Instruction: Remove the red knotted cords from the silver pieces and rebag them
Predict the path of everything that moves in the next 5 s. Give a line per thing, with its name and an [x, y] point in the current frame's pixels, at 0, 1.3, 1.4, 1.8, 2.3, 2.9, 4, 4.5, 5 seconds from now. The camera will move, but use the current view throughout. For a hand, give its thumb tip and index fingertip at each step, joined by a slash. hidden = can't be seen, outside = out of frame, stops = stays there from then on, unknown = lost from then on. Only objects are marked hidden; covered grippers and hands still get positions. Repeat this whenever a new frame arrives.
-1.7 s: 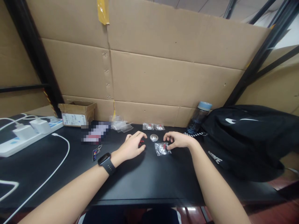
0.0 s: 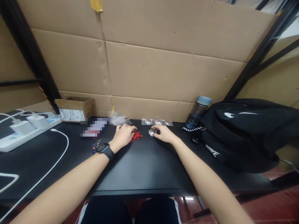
round silver disc: [154, 131] [157, 128] [157, 128] [157, 128] [157, 128] [157, 128] [144, 129] stops
small red cord piece: hidden hidden hidden [125, 135] [128, 135] [128, 133] [141, 129] stops
left hand: [133, 132]/[136, 130] [128, 134]/[131, 134] [129, 134]/[128, 135] [124, 134]/[127, 133] [126, 134]/[125, 134] [128, 132]/[127, 135] [141, 129]/[141, 129] stops
right hand: [153, 134]/[151, 129] [155, 133]/[154, 127] [155, 133]/[154, 128] [156, 133]/[155, 129] [155, 134]/[154, 130] [155, 134]/[154, 129] [145, 135]/[145, 126] [145, 135]/[145, 125] [143, 132]/[144, 129]

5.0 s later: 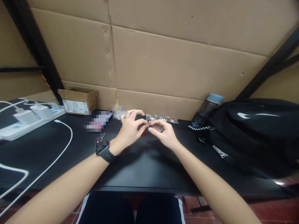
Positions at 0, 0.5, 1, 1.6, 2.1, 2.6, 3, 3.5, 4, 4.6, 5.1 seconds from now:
round silver disc: [149, 125] [150, 127] [151, 138] [152, 143] stops
small red cord piece: [149, 125] [150, 127] [153, 136] [153, 141] stops
round silver disc: hidden hidden hidden [156, 129] [157, 129] [156, 124] [150, 124] [150, 124] [150, 123] [150, 123] [149, 129]
small red cord piece: hidden hidden hidden [133, 134] [136, 127] [142, 122] [148, 123] [148, 123] [148, 124] [150, 123] [150, 129]
left hand: [146, 124]/[147, 125] [148, 125]/[151, 120] [135, 123]/[137, 124] [132, 134]/[131, 135] [134, 126]/[134, 129] [141, 122]/[141, 124] [147, 123]/[148, 123] [146, 124]/[147, 123] [146, 124]/[147, 124] [147, 123]/[148, 123] [151, 131]/[151, 129]
right hand: [149, 129]/[150, 126] [152, 127]/[151, 129] [154, 133]/[155, 135] [157, 132]/[155, 129] [158, 132]/[157, 129] [156, 129]/[158, 123] [150, 130]/[153, 123] [149, 131]/[153, 123] [149, 132]/[152, 123] [153, 125]/[150, 125] [153, 127]/[152, 127]

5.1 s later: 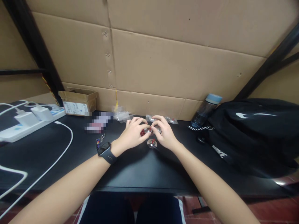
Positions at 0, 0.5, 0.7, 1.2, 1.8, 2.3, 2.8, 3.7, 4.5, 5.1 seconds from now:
round silver disc: [152, 143] [152, 143] [151, 144] [151, 130] [149, 130] [154, 126] [159, 123] [161, 124] [167, 141] [164, 149]
small red cord piece: [153, 142] [153, 142] [154, 142] [154, 130] hidden hidden hidden hidden hidden hidden
round silver disc: [149, 130] [146, 132] [145, 130] [146, 129] [148, 130] [153, 125] [158, 122] [159, 123] [166, 141] [163, 149]
small red cord piece: [149, 129] [147, 130] [143, 127] hidden hidden hidden hidden hidden hidden hidden
small clear plastic bag: hidden hidden hidden hidden hidden hidden [134, 114] [135, 120] [157, 145] [156, 142]
left hand: [150, 132]/[150, 129] [147, 130]/[146, 132] [144, 127]/[144, 128] [146, 127]/[144, 128] [149, 127]/[146, 128] [134, 127]/[133, 127] [135, 125]/[137, 120] [133, 126]/[133, 127] [155, 162]/[158, 155] [154, 165]/[165, 154]
right hand: [153, 127]/[152, 128] [151, 132]/[151, 131] [154, 145]/[153, 144] [154, 131]/[154, 133] [150, 130]/[148, 124] [153, 132]/[153, 122] [158, 128]/[157, 120] [159, 129]/[158, 122] [170, 147]/[168, 139] [168, 155]/[169, 146]

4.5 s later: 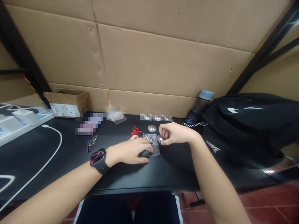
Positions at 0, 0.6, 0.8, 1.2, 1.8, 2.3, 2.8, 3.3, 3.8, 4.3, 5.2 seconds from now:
round silver disc: [161, 139] [158, 147] [155, 146] [153, 144] [150, 138] [151, 137] [151, 139] [150, 138] [150, 137] [149, 134] [168, 118]
round silver disc: [160, 139] [157, 147] [155, 145] [153, 143] [150, 138] [151, 137] [151, 139] [150, 138] [149, 137] [148, 133] [168, 118]
small clear plastic bag: [151, 143] [150, 140] [149, 140] [149, 140] [151, 145] [151, 143] [151, 140] [149, 137] [149, 137] [149, 133] [168, 118]
left hand: [149, 160]/[153, 154] [149, 164]/[159, 152] [148, 165]/[158, 153] [147, 165]/[158, 151] [145, 165]/[156, 157] [142, 141]/[148, 139] [148, 142]/[146, 142] [145, 135]/[142, 131] [144, 135]/[146, 134] [143, 135]/[147, 129] [139, 129]/[141, 122]
right hand: [164, 145]/[162, 137] [163, 153]/[163, 144] [161, 151]/[160, 142] [159, 147]/[156, 140] [154, 138]/[148, 133] [160, 143]/[155, 136] [155, 148]/[155, 140] [155, 138]/[157, 135] [153, 144]/[152, 140] [152, 136]/[149, 127] [174, 119]/[173, 113]

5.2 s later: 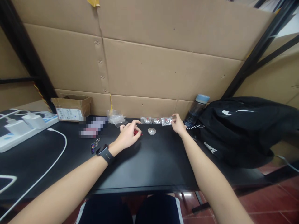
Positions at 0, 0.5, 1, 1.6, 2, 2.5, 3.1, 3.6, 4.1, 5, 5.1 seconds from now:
round silver disc: hidden hidden [152, 130] [152, 130] [150, 128] [145, 126] [143, 128] stops
small red cord piece: hidden hidden [140, 134] [142, 136] [142, 131] [143, 127] stops
left hand: [140, 132]/[141, 124] [132, 127]/[134, 128] [139, 135]/[140, 135] [141, 136]/[140, 137] [141, 132]/[140, 132] [142, 128]/[143, 128] stops
right hand: [172, 122]/[172, 116] [168, 125]/[167, 126] [152, 135]/[151, 127] [151, 133]/[149, 128] [151, 132]/[150, 125] [146, 133]/[146, 122] [143, 135]/[145, 125] [143, 135]/[146, 125] [144, 133]/[146, 126] [143, 134]/[143, 124] [143, 134]/[144, 125]

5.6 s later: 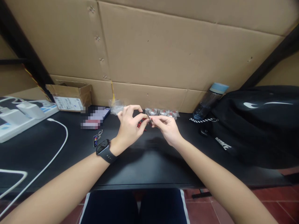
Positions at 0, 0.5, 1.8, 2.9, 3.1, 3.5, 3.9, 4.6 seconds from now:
round silver disc: [149, 119] [150, 120] [157, 139] stops
small red cord piece: [150, 119] [152, 118] [157, 137] stops
round silver disc: hidden hidden [160, 124] [159, 120] [157, 118] [152, 120] stops
small red cord piece: hidden hidden hidden [144, 125] [145, 124] [147, 121] stops
left hand: [146, 119]/[147, 119] [152, 125]/[149, 116] [145, 131]/[146, 131] [146, 124]/[146, 125] [146, 124]/[147, 123] [147, 121]/[145, 115] stops
right hand: [154, 119]/[150, 118] [153, 120]/[152, 121] [157, 129]/[156, 128] [159, 123]/[159, 117] [158, 123]/[159, 116] [153, 128]/[154, 116] [151, 129]/[151, 116] [151, 122]/[149, 121]

